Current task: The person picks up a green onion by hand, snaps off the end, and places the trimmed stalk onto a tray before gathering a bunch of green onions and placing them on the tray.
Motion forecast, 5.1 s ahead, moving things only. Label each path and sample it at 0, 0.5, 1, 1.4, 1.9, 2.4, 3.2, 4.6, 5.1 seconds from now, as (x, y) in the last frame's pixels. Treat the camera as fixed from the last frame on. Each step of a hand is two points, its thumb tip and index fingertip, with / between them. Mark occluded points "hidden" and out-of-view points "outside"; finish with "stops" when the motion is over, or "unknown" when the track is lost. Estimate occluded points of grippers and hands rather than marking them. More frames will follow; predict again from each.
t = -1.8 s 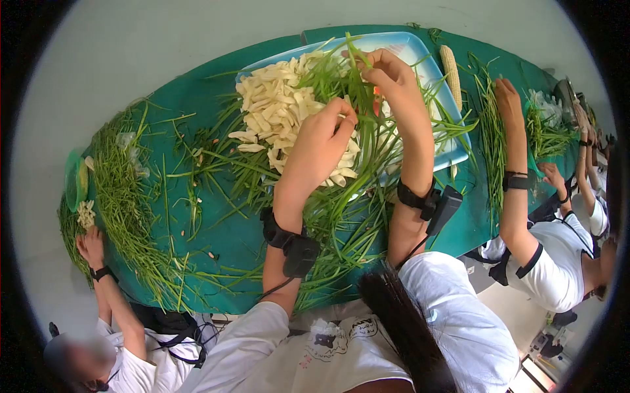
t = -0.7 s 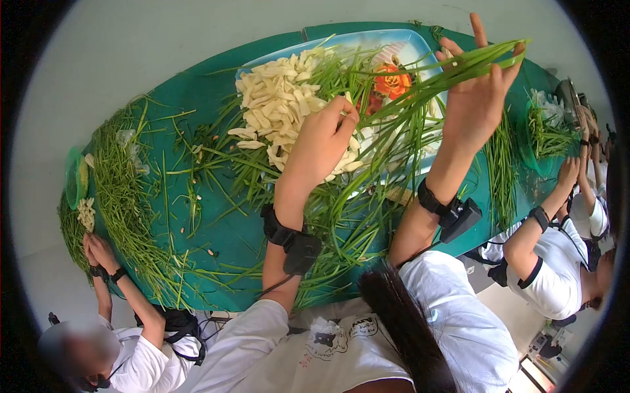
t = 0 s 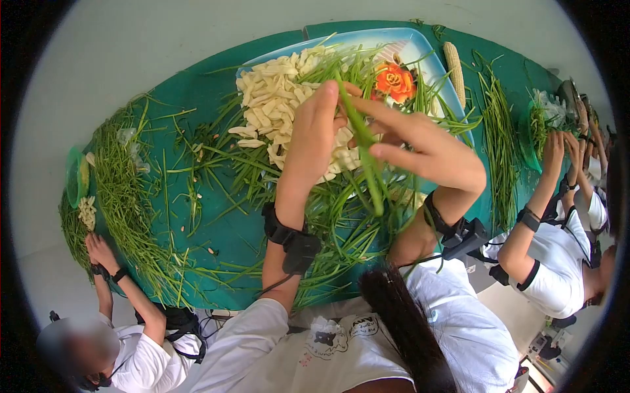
green onion stalk: (362, 138) (371, 163) (372, 148) (377, 154) (383, 142) (370, 143) (374, 143) (377, 117) (380, 117)
left hand: (332, 82)/(357, 93) (347, 92)/(348, 109) (377, 113)/(373, 114) (385, 118)/(380, 114) (390, 126)/(381, 129) (377, 111)/(377, 118) (375, 107)/(380, 117) (379, 124)/(380, 122) (378, 115)/(372, 129)
right hand: (381, 141)/(361, 92) (379, 129)/(370, 109) (375, 103)/(378, 98) (381, 85)/(396, 101) (412, 56)/(405, 81) (377, 85)/(386, 96) (388, 79)/(372, 89) (399, 63)/(393, 71) (395, 66)/(387, 69)

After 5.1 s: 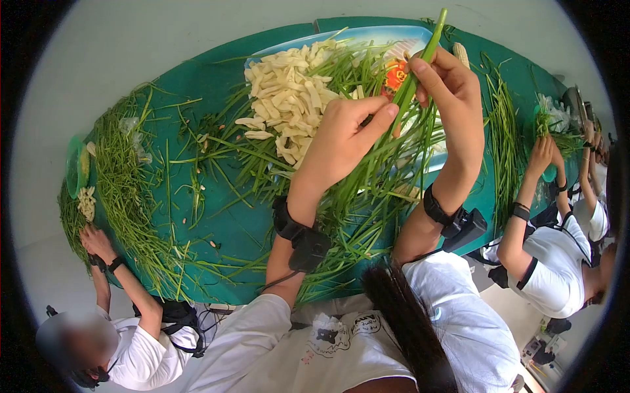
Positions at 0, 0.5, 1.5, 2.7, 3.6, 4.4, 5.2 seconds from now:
green onion stalk: (396, 113) (399, 112) (403, 108) (424, 114) (414, 120) (409, 123) (415, 123)
left hand: (394, 111)/(386, 125) (395, 128)/(381, 127) (394, 135)/(393, 113) (366, 99)/(359, 98) (379, 93)/(379, 87) (393, 108)/(384, 89) (371, 93)/(379, 87)
right hand: (413, 63)/(404, 66) (421, 65)/(409, 66) (430, 56)/(417, 64) (465, 77)/(461, 78) (400, 95)/(399, 94) (401, 90)/(399, 91) (403, 88)/(403, 92)

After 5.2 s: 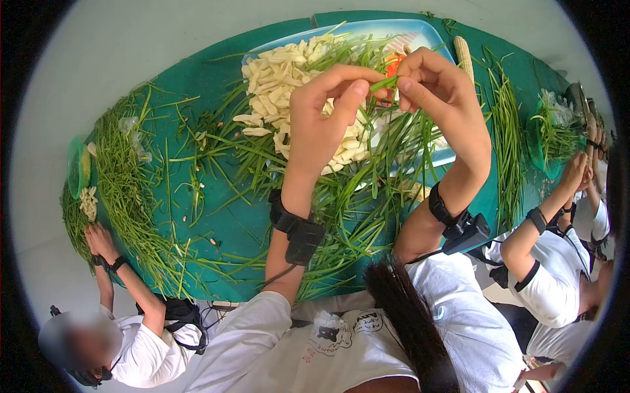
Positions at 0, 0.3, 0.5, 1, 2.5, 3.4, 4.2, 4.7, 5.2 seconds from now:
green onion stalk: (413, 118) (409, 120) (409, 120) (407, 123) (405, 134) (393, 128) (398, 124) hidden hidden
left hand: (367, 87)/(375, 81) (377, 92)/(376, 85) (379, 93)/(375, 86) (376, 92)/(371, 86) (392, 121)/(389, 99) (370, 99)/(367, 87) (198, 93)/(200, 88) (201, 99)/(199, 101) (208, 96)/(207, 98)
right hand: (400, 82)/(401, 85) (397, 84)/(401, 88) (393, 88)/(403, 91) (394, 92)/(396, 89) (400, 109)/(409, 109) (380, 93)/(391, 101) (396, 78)/(398, 87) (362, 80)/(360, 58) (361, 60)/(359, 45)

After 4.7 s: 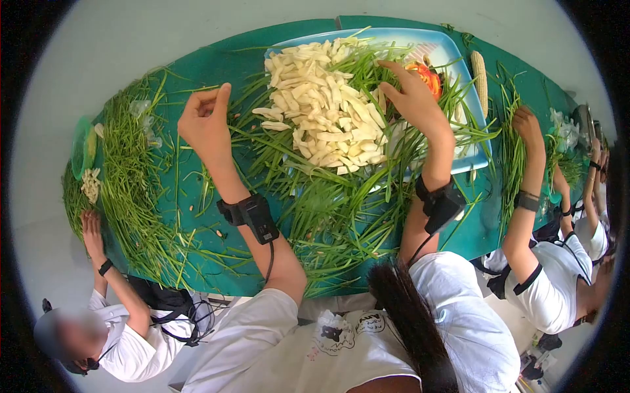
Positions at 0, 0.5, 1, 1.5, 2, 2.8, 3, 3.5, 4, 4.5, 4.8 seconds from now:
green onion with white root end: hidden hidden (398, 76) (425, 76) (430, 74) (445, 94) (449, 101) (456, 111) (398, 82) hidden hidden
left hand: (224, 87)/(221, 89) (231, 85)/(229, 87) (222, 87)/(231, 89) (228, 92)/(230, 86) (247, 83)/(252, 79) (393, 121)/(388, 112) (391, 128)/(385, 120) (387, 124)/(378, 116) (367, 114)/(357, 110) (360, 94)/(354, 77) (366, 102)/(356, 75)
right hand: (384, 85)/(384, 64) (386, 66)/(384, 51) (416, 56)/(434, 37) (451, 48)/(482, 40) (472, 50)/(504, 47) (506, 70)/(528, 75) (511, 75)/(531, 84) (535, 106)/(543, 118) (406, 66)/(414, 63) (373, 78)/(394, 72) (370, 66)/(391, 66)

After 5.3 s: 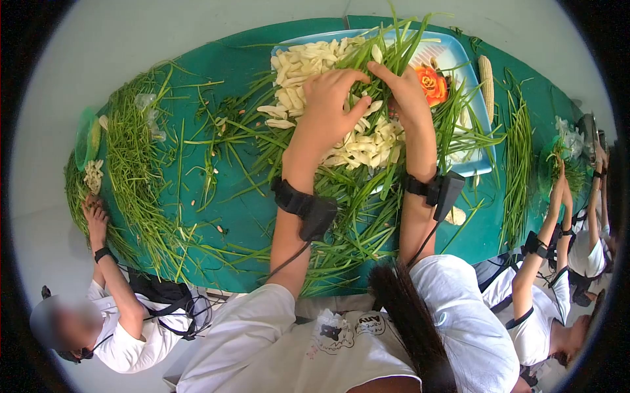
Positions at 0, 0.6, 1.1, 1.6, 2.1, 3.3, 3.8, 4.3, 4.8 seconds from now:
bunch of green onions: (388, 61) (394, 63) (423, 70) (441, 78) (441, 79) (438, 85) (441, 93) (439, 88) (458, 96)
left hand: (368, 100)/(365, 79) (367, 102)/(349, 70) (359, 91)/(348, 68) (351, 84)/(345, 72) (353, 87)/(349, 78) (363, 93)/(357, 82) (363, 94)/(359, 83) (367, 97)/(360, 80) (377, 122)/(369, 76)
right hand: (372, 65)/(371, 62) (391, 54)/(388, 52) (451, 140)/(457, 126) (485, 200)/(482, 162) (479, 53)/(481, 46) (474, 58)/(475, 53) (450, 163)/(453, 145) (479, 59)/(479, 52) (531, 85)/(525, 67)

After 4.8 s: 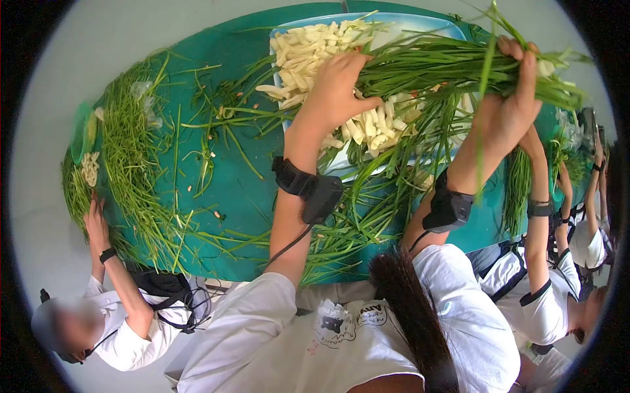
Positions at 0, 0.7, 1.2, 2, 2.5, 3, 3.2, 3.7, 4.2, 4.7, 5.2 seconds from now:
bunch of green onions: (461, 67) (476, 77) (475, 78) (481, 107) (475, 97) (458, 78) (451, 70) (477, 96) (500, 152) (457, 145) (465, 144)
left hand: (378, 100)/(369, 55) (365, 88)/(358, 63) (368, 90)/(358, 65) (364, 91)/(360, 68) (366, 90)/(363, 68) (361, 94)/(359, 64) (356, 96)/(357, 64) (358, 90)/(358, 67) (348, 79)/(356, 64) (387, 66)/(396, 66) (454, 204)/(439, 171)
right hand: (531, 60)/(524, 44) (579, 133)/(570, 110) (575, 125)/(571, 106) (526, 190)/(509, 170) (510, 189)/(496, 167) (564, 105)/(558, 97) (554, 92)/(550, 87) (574, 131)/(569, 114) (587, 173)/(586, 157) (537, 86)/(533, 82) (535, 76)/(531, 78)

